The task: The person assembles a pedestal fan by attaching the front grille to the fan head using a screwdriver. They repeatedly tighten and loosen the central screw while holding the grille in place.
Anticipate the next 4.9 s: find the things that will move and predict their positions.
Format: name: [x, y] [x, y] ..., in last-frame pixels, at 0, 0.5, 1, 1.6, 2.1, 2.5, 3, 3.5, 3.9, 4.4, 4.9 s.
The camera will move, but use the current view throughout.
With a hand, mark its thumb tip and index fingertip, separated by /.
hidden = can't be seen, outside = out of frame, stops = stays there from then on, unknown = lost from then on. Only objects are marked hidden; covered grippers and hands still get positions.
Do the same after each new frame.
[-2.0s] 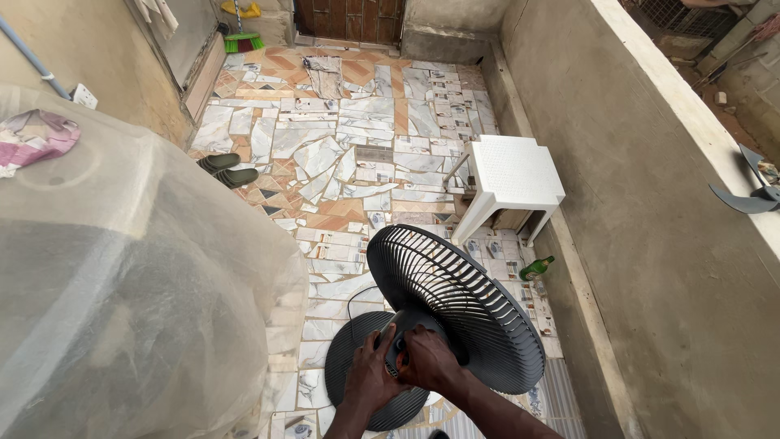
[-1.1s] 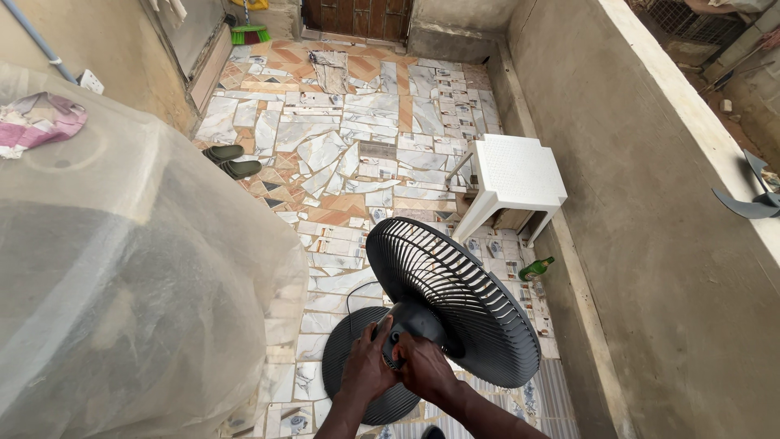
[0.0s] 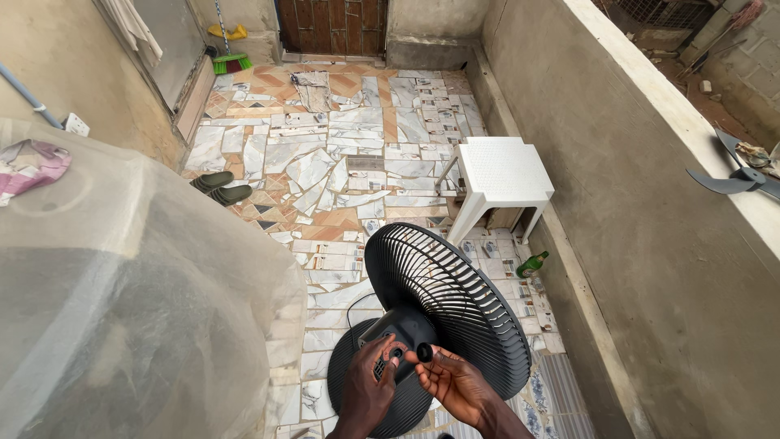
small black fan knob: [424, 352] [433, 362] [495, 407] outside outside outside outside outside outside stops
left hand: [395, 362]/[390, 337] [431, 373]/[427, 356] [488, 410]/[489, 397] outside outside outside outside outside outside outside outside
right hand: [434, 350]/[420, 350] [443, 361]/[432, 361] [502, 408]/[494, 404] outside outside outside outside outside outside outside outside

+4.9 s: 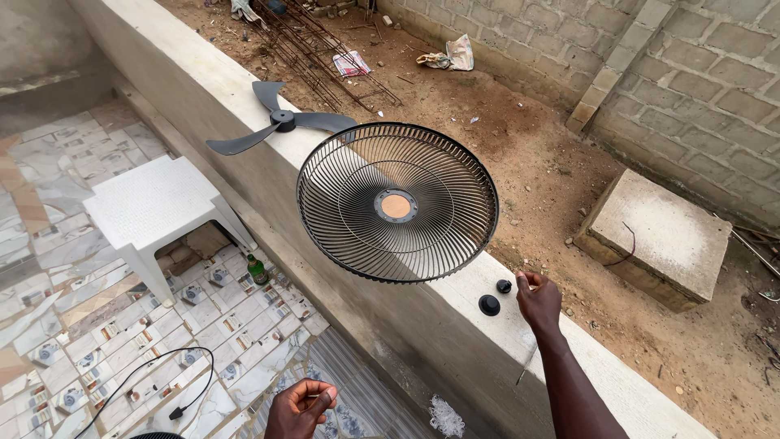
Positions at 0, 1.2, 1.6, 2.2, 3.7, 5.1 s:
left hand: [328, 388]/[330, 393] outside outside outside outside outside
right hand: [518, 273]/[520, 277] outside outside outside outside outside

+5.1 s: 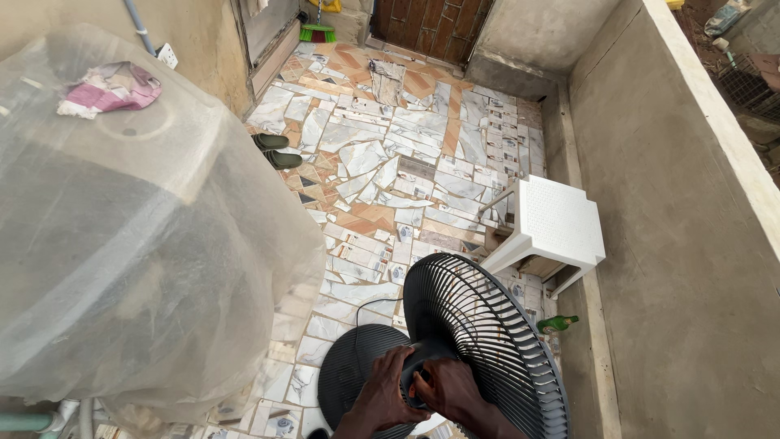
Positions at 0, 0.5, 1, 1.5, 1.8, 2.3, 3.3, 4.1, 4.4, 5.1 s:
left hand: [430, 418]/[410, 347] [421, 437]/[378, 353] [438, 419]/[402, 342] [429, 414]/[403, 352] [432, 420]/[406, 353] [432, 420]/[408, 355] [438, 413]/[403, 356] [437, 412]/[403, 350] [442, 414]/[403, 353] [440, 424]/[425, 356]
right hand: [415, 378]/[432, 384] [403, 375]/[436, 389] [405, 360]/[421, 373] [406, 360]/[422, 375] [409, 365]/[427, 379] [409, 368]/[430, 383] [417, 393]/[423, 377] [410, 388]/[430, 388] [414, 387]/[429, 389] [416, 389]/[433, 394]

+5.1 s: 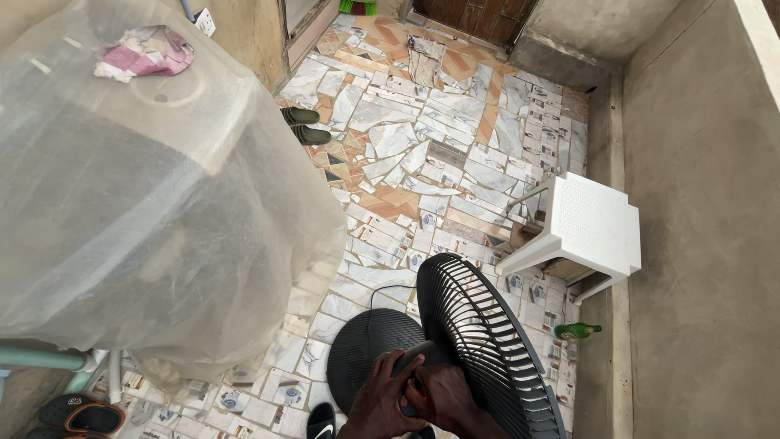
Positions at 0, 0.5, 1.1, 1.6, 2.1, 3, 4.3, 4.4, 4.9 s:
black pedestal fan: [453, 354] [456, 352] [448, 362] [455, 372] [463, 370] [531, 304] [457, 365] [454, 367] [460, 363]
left hand: [428, 426]/[421, 354] [431, 424]/[424, 354] [414, 409]/[405, 337] [367, 404]/[375, 338] [405, 356]/[414, 337] [454, 354]/[462, 318] [417, 400]/[423, 349] [411, 403]/[417, 349] [421, 382]/[413, 332]
right hand: [407, 387]/[425, 394] [409, 392]/[422, 393] outside/[425, 426] outside [409, 401]/[445, 372] [518, 324]/[534, 301] [409, 412]/[434, 374] [407, 422]/[430, 383] outside

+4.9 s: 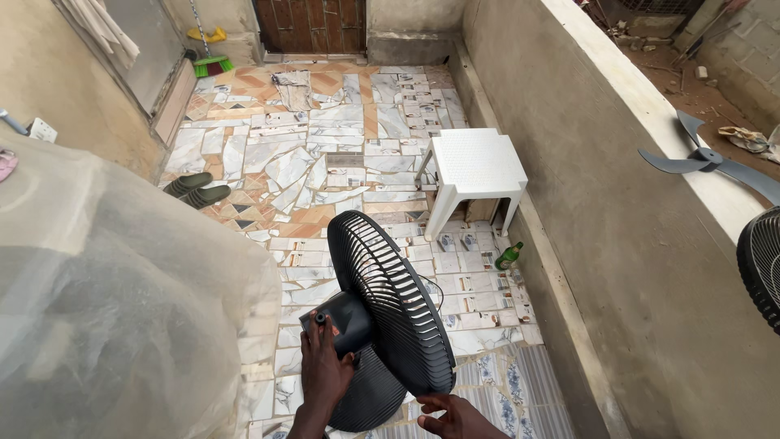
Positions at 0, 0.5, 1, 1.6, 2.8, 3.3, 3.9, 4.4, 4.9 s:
black pedestal fan: [368, 320] [381, 335] [351, 337] [282, 362] [273, 378] [306, 347] [370, 332] [429, 312] [429, 312]
left hand: [350, 354]/[325, 315] [431, 342]/[378, 320] [393, 313]/[370, 275] [220, 376]/[199, 350] [172, 399]/[152, 371] [269, 316]/[248, 294] [438, 315]/[411, 284] [547, 329]/[531, 295] outside/[658, 379]
right hand: [422, 415]/[427, 401] [471, 353]/[460, 344] [432, 344]/[421, 346] [389, 360]/[388, 367] [408, 362]/[404, 367] [401, 368]/[400, 374] [456, 342]/[446, 344] [571, 353]/[559, 352] outside

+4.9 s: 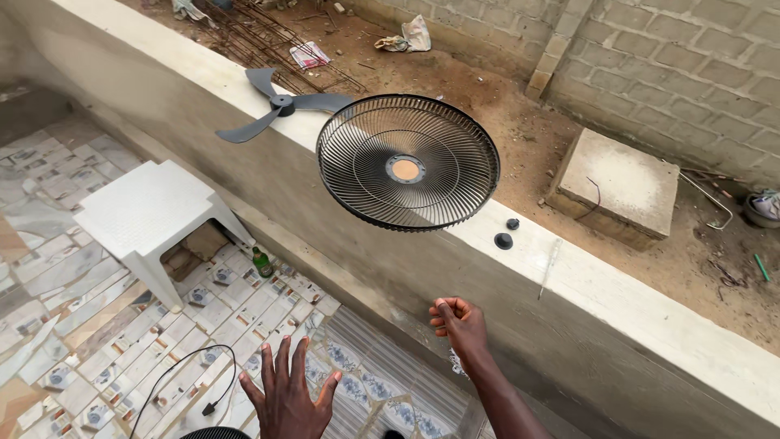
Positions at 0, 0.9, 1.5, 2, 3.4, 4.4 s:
black pedestal fan: [217, 434] [217, 434] [217, 434] [217, 434] outside outside
clear-handled screwdriver: [550, 267] [543, 253] [456, 262] [252, 335] outside outside
left hand: [335, 375]/[301, 338] [421, 341]/[402, 298] [318, 341]/[283, 312] [143, 438]/[79, 434] outside outside
right hand: [440, 300]/[435, 303] [533, 243]/[551, 244] [453, 262]/[456, 259] [267, 312]/[258, 321] outside outside

